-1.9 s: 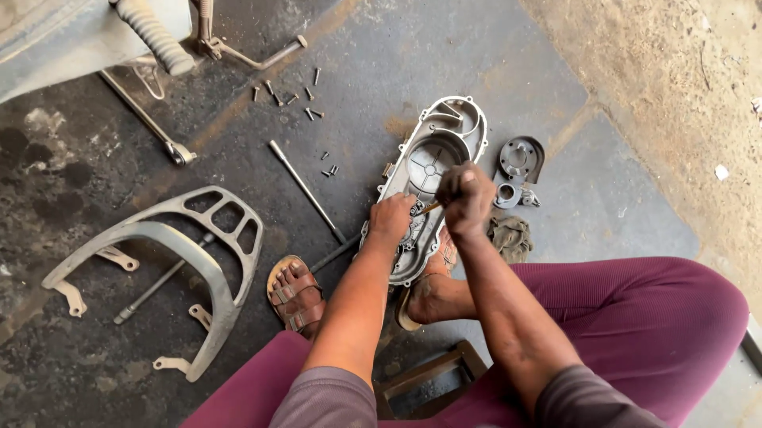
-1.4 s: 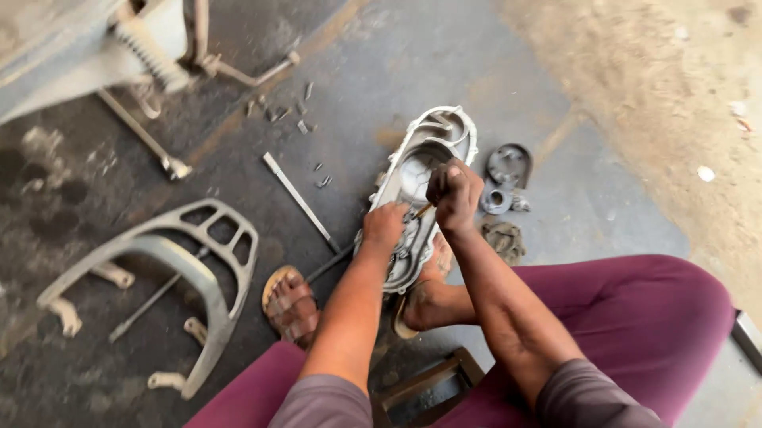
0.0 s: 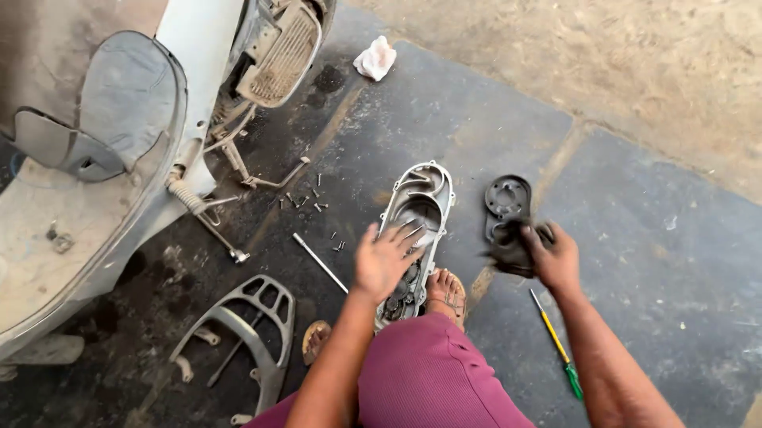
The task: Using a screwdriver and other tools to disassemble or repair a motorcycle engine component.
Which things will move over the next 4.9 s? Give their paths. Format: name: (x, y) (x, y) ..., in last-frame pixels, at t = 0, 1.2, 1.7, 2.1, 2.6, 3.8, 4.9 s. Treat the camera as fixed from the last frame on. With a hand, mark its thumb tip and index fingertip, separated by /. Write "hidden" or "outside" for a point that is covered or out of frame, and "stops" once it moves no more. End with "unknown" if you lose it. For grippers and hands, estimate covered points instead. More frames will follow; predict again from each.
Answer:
silver engine transmission cover: (414, 232) (414, 232) (414, 232) (414, 232) (391, 256) (325, 231) (375, 235)
dirty olive rag: (514, 247) (386, 203) (419, 254) (439, 284) (458, 314) (447, 303) (399, 273)
left hand: (373, 224)/(411, 215) (359, 222)/(342, 197) (289, 271)/(285, 276) (324, 277)/(315, 279) (355, 270)/(332, 264) (317, 240)/(314, 253) (347, 249)/(357, 281)
right hand: (525, 238)/(526, 230) (321, 224)/(328, 213) (505, 258)/(511, 267) (499, 310)/(504, 305) (457, 310)/(466, 304) (449, 292)/(452, 290) (370, 237)/(391, 209)

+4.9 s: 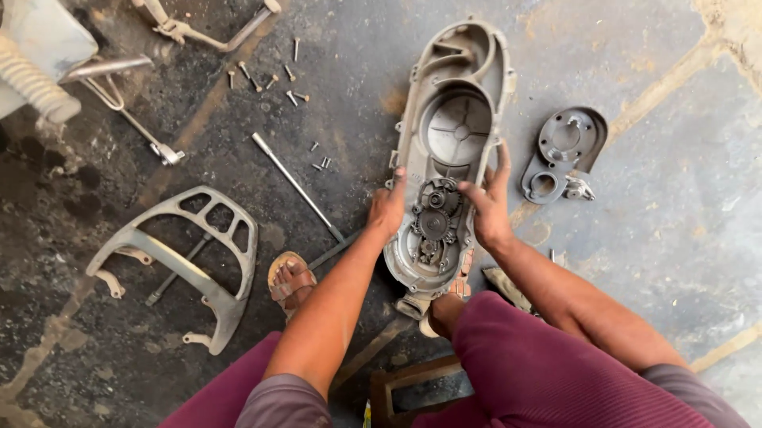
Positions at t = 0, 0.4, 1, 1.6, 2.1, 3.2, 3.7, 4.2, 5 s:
silver engine transmission cover: (448, 160) (461, 167) (463, 168) (456, 154) (451, 120) stops
dirty olive rag: (505, 285) (505, 285) (505, 285) (505, 285) (533, 285) (518, 217) (518, 253) stops
black gear cover plate: (566, 151) (566, 151) (566, 151) (566, 151) (566, 151) (566, 151) (566, 151) (571, 156) (440, 202)
left hand: (402, 170)/(403, 206) (414, 172)/(399, 187) (412, 172)/(400, 193) (411, 165)/(393, 165) (413, 143)/(400, 123) (509, 208)/(525, 214) (496, 207)/(498, 222) (483, 210)/(483, 214) (402, 205)/(390, 174)
right hand: (457, 189)/(499, 142) (478, 194)/(516, 147) (477, 204)/(515, 155) (588, 229)/(591, 213) (551, 281)/(552, 262) (530, 234)/(530, 203) (598, 180)/(609, 182) (608, 176)/(608, 179) (474, 187)/(479, 177)

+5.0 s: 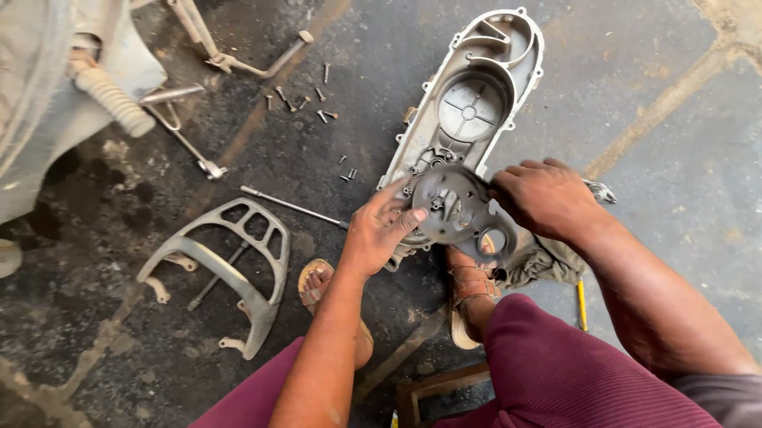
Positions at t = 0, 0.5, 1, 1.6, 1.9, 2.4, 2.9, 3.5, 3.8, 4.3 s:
silver engine transmission cover: (462, 128) (462, 128) (462, 128) (462, 128) (459, 119) (454, 123) (456, 130) (462, 132) (476, 128) (487, 119)
dirty olive rag: (542, 259) (542, 259) (542, 259) (542, 259) (542, 259) (542, 259) (542, 259) (548, 259) (551, 271) (518, 237)
black gear cover plate: (460, 210) (430, 198) (427, 190) (440, 173) (443, 176) (428, 187) (425, 192) (466, 184) stops
left hand: (422, 212)/(414, 184) (397, 227)/(389, 221) (392, 221)/(379, 237) (442, 213)/(428, 175) (447, 216)/(431, 180) (403, 221)/(369, 195) (406, 229)/(384, 203) (417, 231)/(397, 209) (437, 218)/(408, 198) (508, 268)/(502, 236)
right hand: (493, 197)/(499, 188) (501, 174)/(505, 145) (507, 184)/(510, 159) (501, 189)/(501, 164) (465, 162)/(452, 135) (463, 167)/(441, 144) (458, 173)/(445, 148) (537, 269)/(553, 243) (562, 282)/(567, 267) (521, 267)/(514, 252)

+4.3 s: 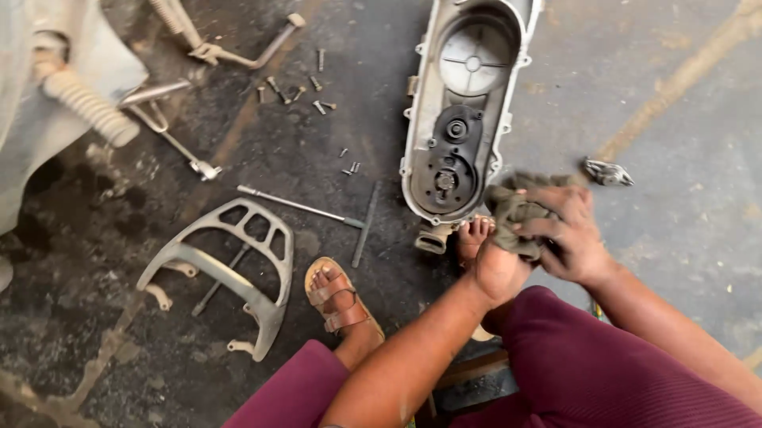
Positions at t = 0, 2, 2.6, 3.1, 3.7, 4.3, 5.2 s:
green and yellow screwdriver: (595, 309) (613, 272) (602, 252) (557, 233) (574, 212) (555, 239) (548, 250)
dirty olive rag: (519, 214) (543, 199) stops
bunch of small silver screws: (350, 164) (392, 159) (416, 178) (450, 193) (456, 206) (458, 237) hidden
left hand: (511, 247)/(501, 215) (379, 168)/(380, 148) (440, 167)/(432, 156) (463, 187)/(465, 181) (474, 199)/(478, 191) (469, 224)/(476, 214) (483, 243)/(497, 222)
right hand: (525, 244)/(518, 228) (602, 289)/(620, 272) (600, 271)/(594, 245) (588, 273)/(573, 232) (588, 246)/(579, 236) (626, 243)/(593, 222) (607, 260)/(552, 235)

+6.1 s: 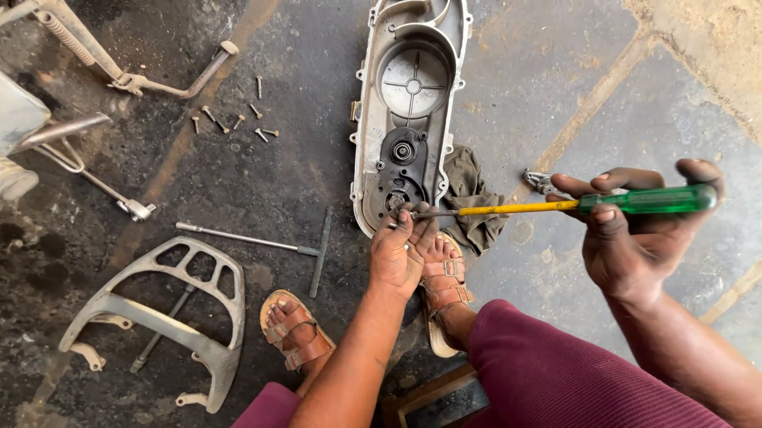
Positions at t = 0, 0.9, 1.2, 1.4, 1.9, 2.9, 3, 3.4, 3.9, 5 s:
green and yellow screwdriver: (566, 206) (567, 198) (566, 200) (569, 203) (576, 208) (492, 203) (488, 203) (450, 215) (463, 217) (444, 234)
bunch of small silver screws: (407, 216) (392, 211) (388, 209) (397, 203) hidden hidden hidden hidden hidden hidden
left hand: (405, 214)/(408, 209) (402, 216)/(394, 213) (407, 201)/(405, 191) (419, 195)/(414, 193) (422, 201)/(417, 199) (419, 207)/(416, 198) (419, 206)/(415, 197) (437, 212)/(434, 201) (400, 207)/(394, 194) (424, 211)/(413, 204)
right hand: (604, 209)/(677, 172) (589, 200)/(636, 176) (587, 205)/(632, 178) (592, 206)/(637, 175) (599, 212)/(648, 182) (497, 217)/(523, 199) (494, 221)/(512, 202) (450, 236)/(439, 205) (456, 224)/(448, 211) (442, 231)/(431, 226)

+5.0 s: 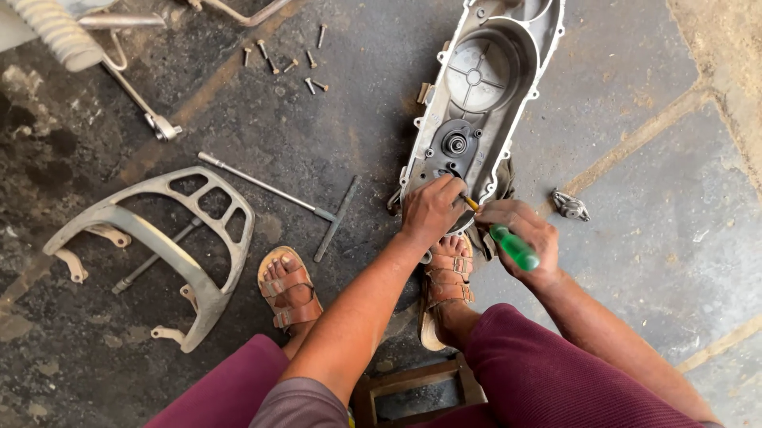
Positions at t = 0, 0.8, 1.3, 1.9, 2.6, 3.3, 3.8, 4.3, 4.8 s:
silver engine transmission cover: (469, 112) (471, 110) (468, 110) (465, 109) (466, 109) (489, 112) (513, 117) (521, 125) (522, 115)
green and yellow screwdriver: (492, 227) (492, 222) (495, 222) (505, 219) (508, 227) (500, 215) (514, 224) (484, 226) (571, 234)
left hand: (463, 202)/(458, 191) (462, 199)/(461, 189) (462, 199)/(460, 189) (464, 199)/(461, 189) (450, 187)/(454, 176) (424, 204)/(419, 202) (432, 211)/(425, 206) (402, 159)/(396, 155) (419, 175)/(419, 173)
right hand: (489, 224)/(482, 216) (477, 220)/(487, 210) (470, 219)/(472, 208) (478, 212)/(484, 207) (481, 218)/(484, 214) (475, 212)/(487, 202) (482, 219)/(496, 212) (464, 217)/(467, 210) (526, 227)/(540, 225)

